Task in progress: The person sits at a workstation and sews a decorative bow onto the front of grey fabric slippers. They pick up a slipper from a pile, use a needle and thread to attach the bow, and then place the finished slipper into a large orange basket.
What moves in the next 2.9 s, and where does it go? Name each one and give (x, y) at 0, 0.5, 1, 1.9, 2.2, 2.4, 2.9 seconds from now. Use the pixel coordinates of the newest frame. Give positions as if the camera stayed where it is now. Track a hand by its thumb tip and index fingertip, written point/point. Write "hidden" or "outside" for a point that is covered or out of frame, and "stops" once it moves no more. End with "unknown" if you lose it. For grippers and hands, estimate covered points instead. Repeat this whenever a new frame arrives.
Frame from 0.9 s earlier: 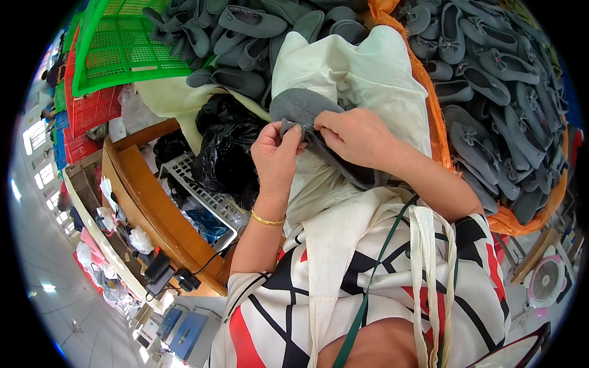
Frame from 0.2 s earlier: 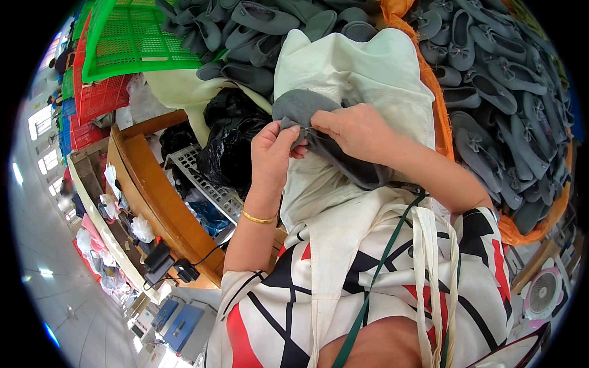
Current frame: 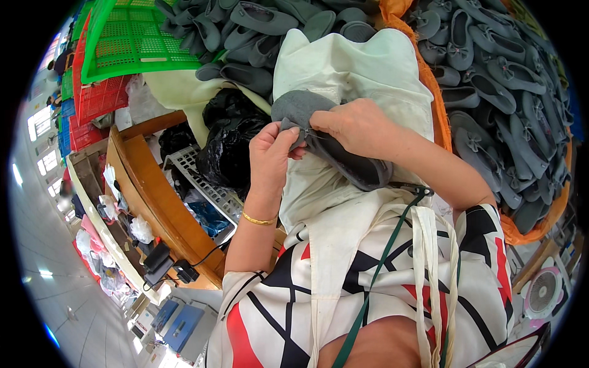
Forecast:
right hand: (326, 129)/(327, 127) (325, 131)/(325, 130) (321, 126)/(322, 122) (305, 127)/(309, 123) (305, 101)/(313, 99) (310, 127)/(317, 119) (299, 87)/(304, 102)

